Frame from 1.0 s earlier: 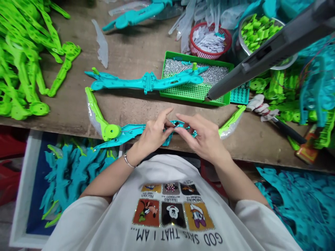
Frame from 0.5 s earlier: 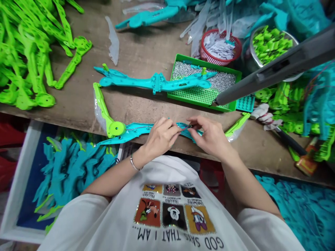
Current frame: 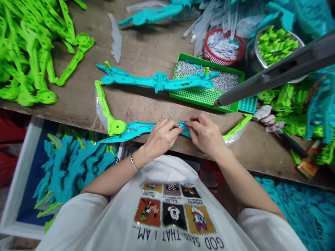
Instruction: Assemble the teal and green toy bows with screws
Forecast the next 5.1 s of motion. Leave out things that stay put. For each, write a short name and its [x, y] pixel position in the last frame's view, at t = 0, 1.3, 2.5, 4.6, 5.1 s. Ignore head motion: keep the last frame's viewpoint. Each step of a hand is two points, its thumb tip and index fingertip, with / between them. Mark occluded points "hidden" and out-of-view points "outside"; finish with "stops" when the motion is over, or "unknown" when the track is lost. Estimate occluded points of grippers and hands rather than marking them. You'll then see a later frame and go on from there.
teal bow body with green limbs: [172, 131] [171, 131] [174, 130] [178, 127] [179, 131]
teal bow cover shell: [160, 82] [160, 82] [160, 82] [223, 126] [222, 127]
left hand: [178, 131]/[182, 130] [172, 149]/[179, 131] [173, 147]/[180, 130] [176, 140]/[183, 128] [178, 144]/[185, 133]
right hand: [190, 126]/[184, 125] [181, 125]/[179, 127] [182, 124]/[180, 119] [231, 139]/[234, 135] [223, 139]/[222, 122]

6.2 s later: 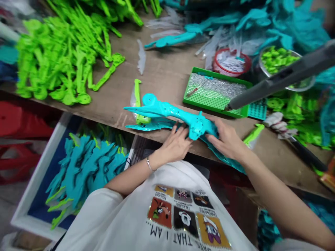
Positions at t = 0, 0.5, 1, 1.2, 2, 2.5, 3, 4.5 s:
teal bow body with green limbs: [181, 128] [184, 128] [184, 132] [184, 134] [183, 135] [184, 134] [187, 135] [175, 123]
teal bow cover shell: [197, 125] [200, 122] [193, 128] [190, 131] [185, 132] [186, 132] [187, 133] [175, 121]
left hand: [190, 144]/[193, 137] [189, 144]/[196, 134] [190, 144]/[190, 138] [191, 145]/[190, 135] [152, 135]/[151, 119] [169, 129]/[178, 116] [188, 120]/[177, 125] [216, 143]/[205, 142]
right hand: [206, 135]/[201, 119] [208, 132]/[205, 116] [204, 137]/[201, 121] [200, 137]/[196, 123] [197, 139]/[197, 121] [199, 140]/[198, 120] [200, 139]/[200, 120] [203, 133]/[203, 131]

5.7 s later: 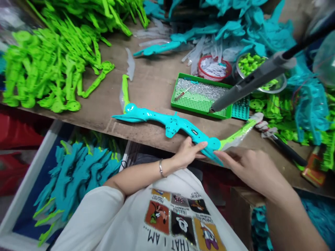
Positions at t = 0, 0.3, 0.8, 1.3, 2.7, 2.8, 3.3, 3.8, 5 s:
teal bow body with green limbs: [172, 127] [174, 129] [180, 125] [186, 133] [176, 130] [176, 129] [173, 129] [180, 131] [186, 129]
teal bow cover shell: [172, 125] [174, 127] [180, 124] [186, 132] [177, 129] [177, 128] [174, 128] [181, 130] [188, 127]
left hand: [210, 141]/[202, 140] [215, 144]/[209, 141] [163, 137]/[163, 139] [141, 123]/[142, 128] [140, 142]/[148, 121] [139, 141]/[145, 115] [137, 138]/[132, 102] [143, 139]/[138, 103] [137, 125]/[140, 125]

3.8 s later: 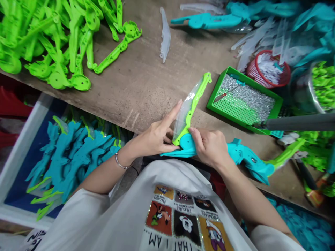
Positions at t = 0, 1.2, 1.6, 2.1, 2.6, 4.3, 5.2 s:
teal bow body with green limbs: [233, 152] [221, 140] [225, 142] [229, 144] [227, 142] [219, 138] [210, 142]
teal bow cover shell: [235, 151] [224, 139] [226, 141] [230, 143] [229, 141] [221, 136] [210, 141]
grey electric screwdriver: [301, 123] [301, 123] [301, 123] outside [296, 90] hidden [310, 94]
left hand: [179, 149]/[179, 102] [172, 129]/[169, 126] [174, 128]/[170, 124] [176, 128]/[171, 124] [174, 126]/[170, 124] [172, 128]/[170, 128] [160, 122]/[153, 118]
right hand: [188, 128]/[193, 141] [191, 112]/[192, 120] [253, 138]/[259, 137] [309, 101]/[320, 81] [277, 76]/[275, 74] unknown

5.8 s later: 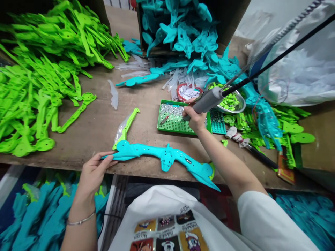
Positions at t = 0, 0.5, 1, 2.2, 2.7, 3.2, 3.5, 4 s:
grey electric screwdriver: [205, 103] [204, 103] [229, 104] hidden [298, 172] [292, 157] [284, 159] [271, 156]
left hand: [113, 156]/[113, 153] [111, 153]/[109, 151] [140, 162]/[127, 148] [208, 180]/[205, 160] [208, 179]/[205, 159] [173, 119]/[175, 119] [170, 104]/[174, 106] [168, 103]/[168, 105]
right hand: [184, 106]/[187, 104] [183, 106]/[186, 104] [197, 109]/[197, 108] unknown

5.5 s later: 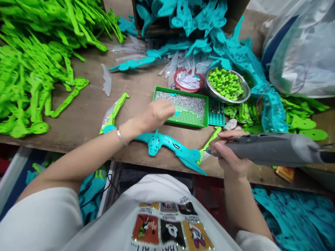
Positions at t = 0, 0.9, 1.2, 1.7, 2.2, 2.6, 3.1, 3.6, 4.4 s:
grey electric screwdriver: [264, 149] [265, 148] [264, 143] [263, 111] [220, 94] [213, 94] [227, 97] [219, 95] [209, 93]
small teal switch cap: [177, 114] [176, 148] hidden hidden hidden hidden hidden hidden hidden
left hand: [170, 112]/[170, 117] [173, 145]/[175, 147] [176, 150]/[178, 148] [177, 151]/[180, 147] [177, 155]/[181, 147] [176, 159]/[181, 149] [188, 164]/[183, 150] stops
right hand: [216, 143]/[221, 135] [213, 143]/[219, 135] [212, 141]/[216, 131] [218, 109]/[223, 104] [194, 93]/[195, 93] [189, 94]/[193, 96] [192, 103]/[195, 100] unknown

